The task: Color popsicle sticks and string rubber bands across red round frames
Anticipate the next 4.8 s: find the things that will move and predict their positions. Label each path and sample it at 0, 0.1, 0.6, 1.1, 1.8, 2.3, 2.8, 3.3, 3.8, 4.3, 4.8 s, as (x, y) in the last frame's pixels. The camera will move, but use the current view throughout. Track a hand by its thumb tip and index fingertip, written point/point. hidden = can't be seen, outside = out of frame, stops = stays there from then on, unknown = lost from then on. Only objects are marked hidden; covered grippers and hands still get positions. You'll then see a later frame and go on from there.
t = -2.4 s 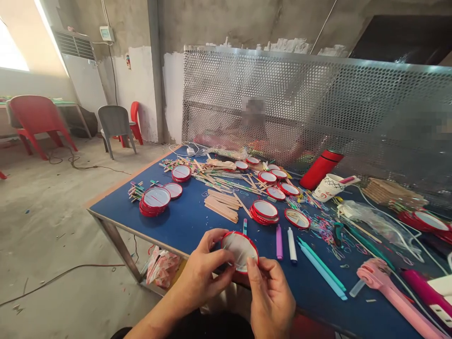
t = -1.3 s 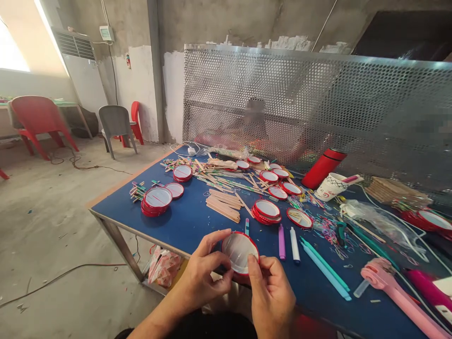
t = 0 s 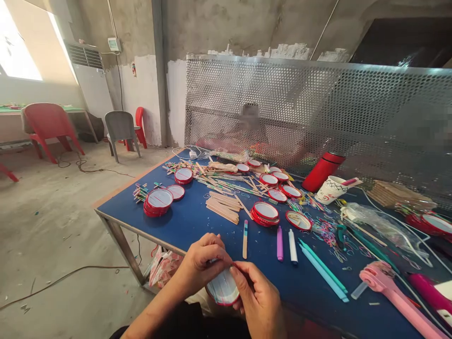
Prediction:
red round frame with white center: (224, 284) (224, 282) (226, 271) (227, 272) (227, 273) (236, 260) (228, 249) (220, 245) (219, 246) stops
left hand: (231, 258)/(231, 268) (231, 255)/(229, 267) (226, 252)/(226, 256) (228, 248)/(227, 250) (224, 253)/(227, 256) (228, 248)/(223, 240) (228, 248)/(219, 229) (226, 245)/(225, 247) (225, 247)/(223, 256) (223, 242)/(223, 249) (222, 243)/(220, 250)
right hand: (233, 264)/(227, 269) (233, 264)/(226, 268) (237, 266)/(232, 271) (238, 268)/(233, 273) (238, 265)/(233, 271) (247, 256)/(245, 264) (238, 247)/(239, 257) (226, 250)/(228, 260) (224, 248)/(227, 260) (226, 247)/(226, 262) (223, 250)/(223, 262)

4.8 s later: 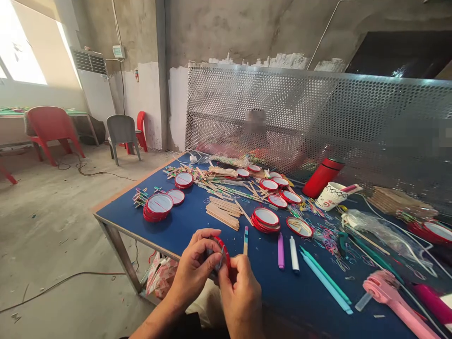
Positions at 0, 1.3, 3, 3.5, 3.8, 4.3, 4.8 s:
red round frame with white center: (218, 256) (238, 213) (213, 222) stops
red round frame with white center: (266, 217) hidden (238, 226) (230, 245) (230, 256) (232, 269) (230, 274)
small teal rubber band: hidden hidden hidden hidden hidden (318, 230) (258, 247)
left hand: (222, 250)/(221, 257) (222, 233)/(209, 251) (223, 236)/(229, 241) (230, 235)/(228, 234) (233, 240)/(227, 247) (236, 251)/(229, 259) (232, 255)/(231, 255)
right hand: (223, 257)/(223, 270) (241, 206)/(245, 205) (237, 234)/(247, 197) (240, 243)/(244, 218) (298, 217)/(303, 210) (316, 226)/(322, 227) (262, 245)/(259, 253)

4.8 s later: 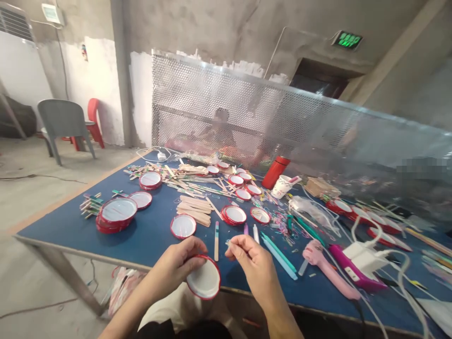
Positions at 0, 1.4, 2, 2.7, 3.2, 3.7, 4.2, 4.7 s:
red round frame with white center: (203, 277) (199, 286) (200, 282) (199, 264) (195, 257) (196, 256) (204, 269) (204, 269)
small teal rubber band: (229, 243) (208, 266) (209, 258) (191, 269) (186, 266) hidden hidden hidden
left hand: (204, 257)/(204, 256) (205, 267)/(202, 273) (207, 259)/(200, 262) (194, 246)/(195, 247) (192, 238)/(190, 241) (189, 239)/(190, 241) (197, 256)/(195, 249) (196, 253)/(198, 258)
right hand: (232, 240)/(229, 249) (208, 259)/(211, 274) (217, 253)/(218, 267) (188, 296)/(179, 300) (192, 301)/(183, 303) (210, 275)/(208, 271) (214, 263)/(209, 259) (214, 264)/(210, 258)

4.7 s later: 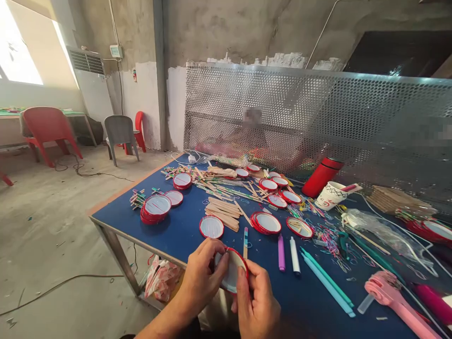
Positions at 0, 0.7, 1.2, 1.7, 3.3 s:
left hand: (223, 253)/(225, 258) (221, 245)/(222, 253) (232, 258)/(223, 252) (232, 249)/(227, 253) (233, 249)/(228, 258)

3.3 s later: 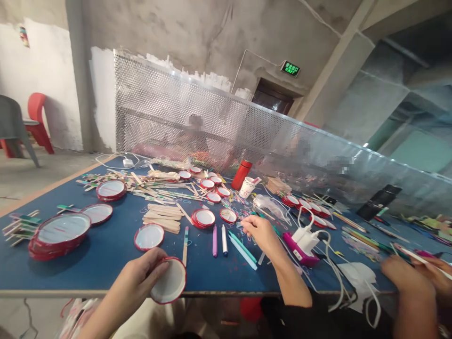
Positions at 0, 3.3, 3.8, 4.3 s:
red round frame with white center: (168, 280) hidden hidden (160, 272)

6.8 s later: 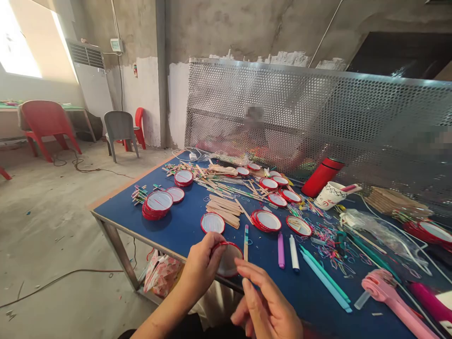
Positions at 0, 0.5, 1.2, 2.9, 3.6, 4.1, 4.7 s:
small green rubber band: hidden hidden hidden hidden hidden (324, 241) (336, 237)
left hand: (222, 244)/(224, 248) (220, 247)/(223, 247) (222, 235)/(221, 231) unknown
right hand: (241, 276)/(231, 270) (233, 269)/(227, 257) (310, 242)/(299, 243) (332, 231)/(333, 229) (330, 235)/(331, 233) (323, 238)/(326, 233) (335, 235)/(338, 234)

